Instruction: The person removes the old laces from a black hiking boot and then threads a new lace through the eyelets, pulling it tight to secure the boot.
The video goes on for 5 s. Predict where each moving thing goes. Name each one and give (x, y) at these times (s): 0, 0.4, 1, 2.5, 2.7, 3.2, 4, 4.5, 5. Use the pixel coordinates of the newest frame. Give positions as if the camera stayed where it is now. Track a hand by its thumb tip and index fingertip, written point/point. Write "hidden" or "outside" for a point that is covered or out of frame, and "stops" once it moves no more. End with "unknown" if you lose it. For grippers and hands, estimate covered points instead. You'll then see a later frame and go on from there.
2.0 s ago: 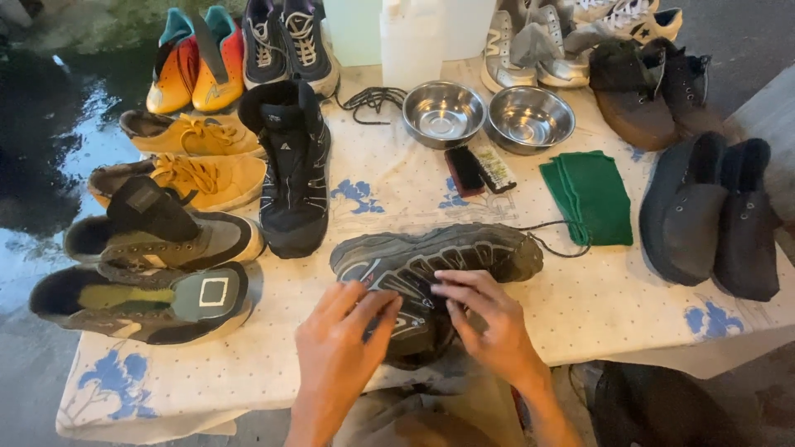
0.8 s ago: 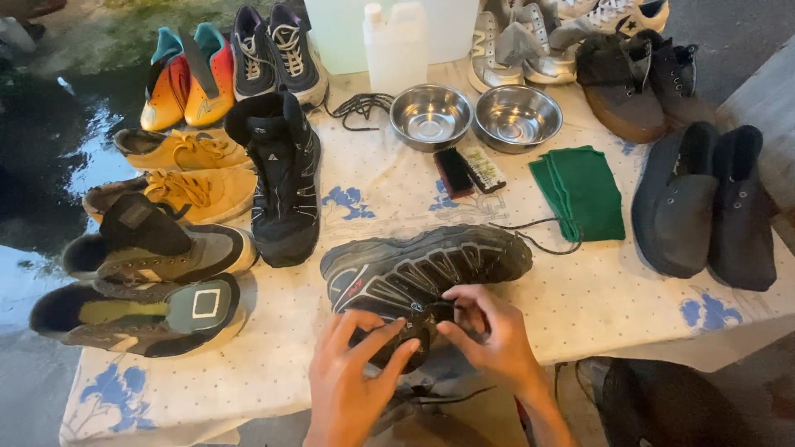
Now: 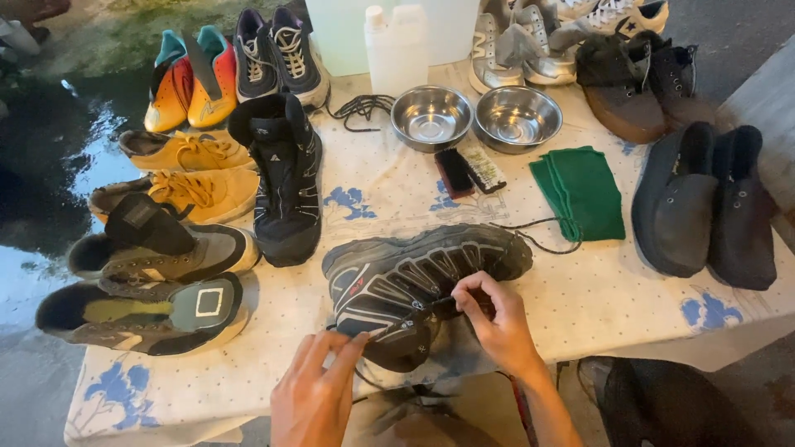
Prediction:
black hiking boot: (420, 283) (422, 282) (419, 284) (416, 284) (417, 286) (420, 288) (422, 293) (427, 254) (403, 261)
black boot lace: (455, 303) (441, 310) (509, 294) (513, 304) (518, 310) (503, 296) (569, 304) (567, 306) (576, 271)
left hand: (345, 363)/(364, 336) (367, 332)/(369, 330) (351, 336)/(350, 331) (360, 333)/(357, 325) (361, 329)/(358, 322) (369, 325)/(365, 328) (401, 355)/(395, 330) (395, 234)/(385, 228) (375, 191)/(368, 212)
right hand: (457, 293)/(455, 300) (430, 315)/(428, 302) (519, 290)/(517, 288) (432, 311)/(426, 298) (438, 308)/(444, 302) (497, 298)/(505, 288) (620, 234)/(625, 236) (612, 276)/(612, 270) (458, 301)/(455, 262)

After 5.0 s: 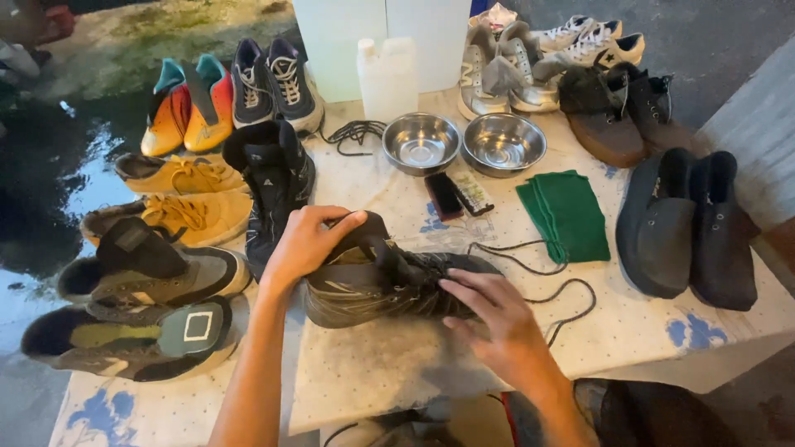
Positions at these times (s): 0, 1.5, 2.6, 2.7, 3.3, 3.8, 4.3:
black hiking boot: (391, 283) (398, 257) (393, 264) (391, 263) (381, 248) (372, 246) (382, 239)
black boot lace: (559, 293) (547, 278) (535, 273) (528, 266) (347, 223) (354, 269) (411, 210)
left hand: (364, 214)/(358, 235) (404, 249)/(406, 232) (426, 238)/(401, 238) (421, 227)/(396, 228) (154, 206)/(182, 214) (284, 330)/(273, 331) (384, 251)/(361, 249)
right hand: (445, 323)/(442, 284) (411, 241)/(412, 240) (409, 241)/(415, 218) (413, 240)/(414, 228) (416, 236)/(419, 230) stops

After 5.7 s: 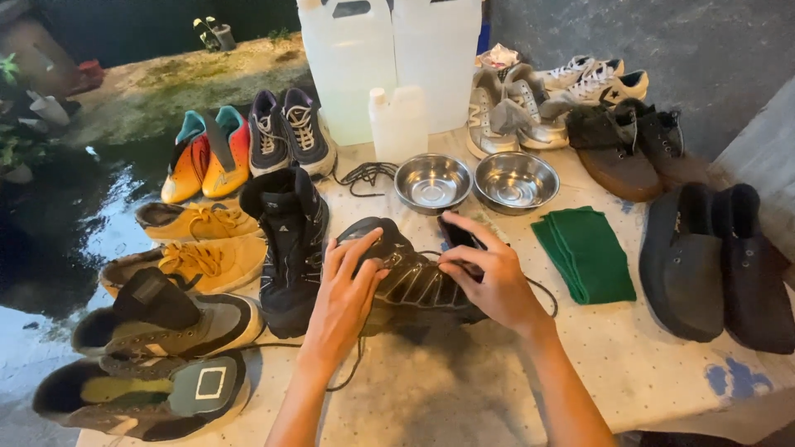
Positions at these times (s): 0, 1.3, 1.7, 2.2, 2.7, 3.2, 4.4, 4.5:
black hiking boot: (405, 283) (404, 288) (402, 290) (404, 290) (404, 293) (405, 290) (396, 300) (397, 299)
left hand: (387, 270)/(379, 270) (392, 278)/(383, 278) (387, 278)/(376, 279) (391, 281)/(377, 282) (386, 282)/(377, 285) (386, 285)/(377, 286) (383, 269)/(368, 273) (384, 266)/(370, 270)
right hand: (438, 259)/(437, 261) (436, 266)/(448, 269) (425, 275)/(435, 268) (434, 268)/(443, 275) (441, 275)/(447, 286) (432, 272)/(441, 280) (421, 286)/(432, 279) (424, 280)/(433, 281)

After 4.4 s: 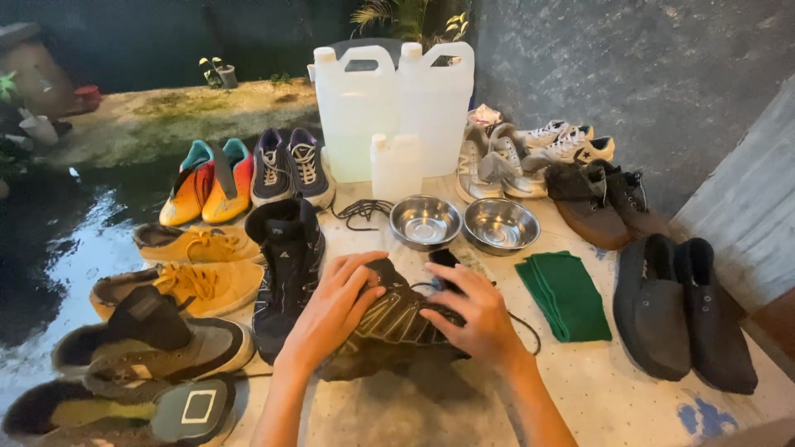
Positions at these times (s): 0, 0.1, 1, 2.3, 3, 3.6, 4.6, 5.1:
black boot lace: (425, 286) (425, 282) (430, 278) (427, 280) (425, 278) (479, 298) (472, 297) (436, 281)
left hand: (385, 290)/(371, 293) (385, 287)/(371, 290) (371, 297)/(362, 291) (367, 277)/(359, 284) (365, 279)/(349, 291) (362, 278)/(348, 291) (362, 280)/(358, 283) (363, 279)/(358, 284)
right hand: (418, 308)/(429, 302) (420, 302)/(429, 305) (448, 290)/(452, 297) (430, 301)/(435, 304) (422, 309)/(428, 299) (480, 313)/(495, 315) (477, 305)/(478, 291) (438, 293)/(444, 296)

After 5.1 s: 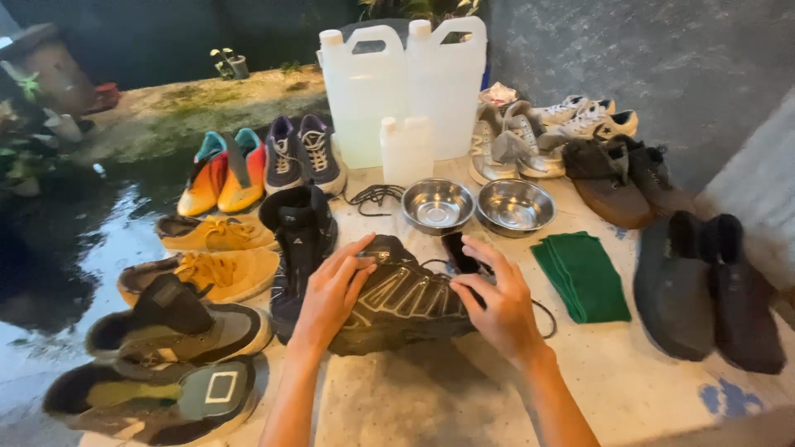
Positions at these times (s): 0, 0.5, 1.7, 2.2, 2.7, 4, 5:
black boot lace: (447, 266) (446, 273) (512, 342) (516, 332) (512, 334) (510, 335) (510, 345)
right hand: (449, 278)/(455, 281) (463, 295)/(467, 271) (519, 317)/(519, 314) (435, 298)/(435, 285) (452, 295)/(455, 291) (432, 285)/(439, 286) (433, 283)/(446, 287)

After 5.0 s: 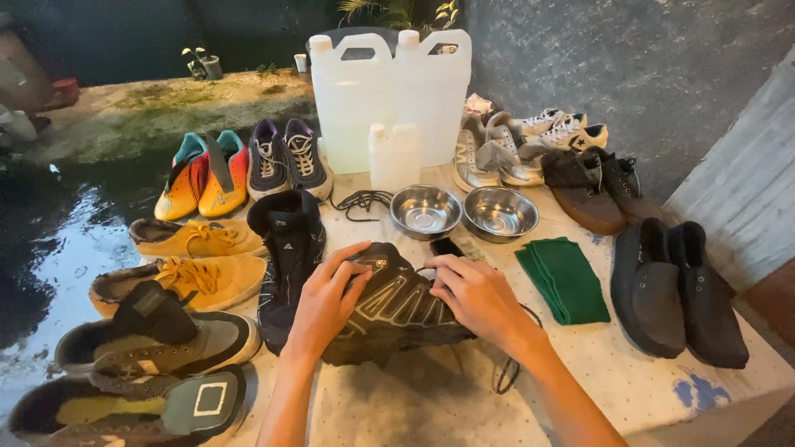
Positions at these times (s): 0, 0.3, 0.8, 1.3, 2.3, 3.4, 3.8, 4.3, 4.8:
black hiking boot: (397, 308) (399, 309) (407, 311) (402, 310) (421, 325) (416, 333) (419, 344) (418, 358) (417, 354)
black boot lace: (509, 348) (506, 354) (504, 349) (505, 352) (532, 310) (532, 310) (532, 322) (535, 321) (541, 325)
left hand: (371, 273)/(367, 277) (372, 274)/(368, 277) (385, 284)/(369, 273) (384, 282)/(368, 272) (378, 338)/(391, 316) (413, 290)/(405, 277) (418, 308)/(407, 314) (411, 348)/(401, 342) (409, 361)/(405, 364)
right hand: (429, 289)/(441, 292) (433, 298)/(445, 300) (430, 301)/(438, 301) (438, 297)/(448, 300) (465, 395)/(464, 299) (445, 358)/(445, 359) (428, 321)/(429, 315) (432, 336)/(433, 334) (442, 341)/(442, 346)

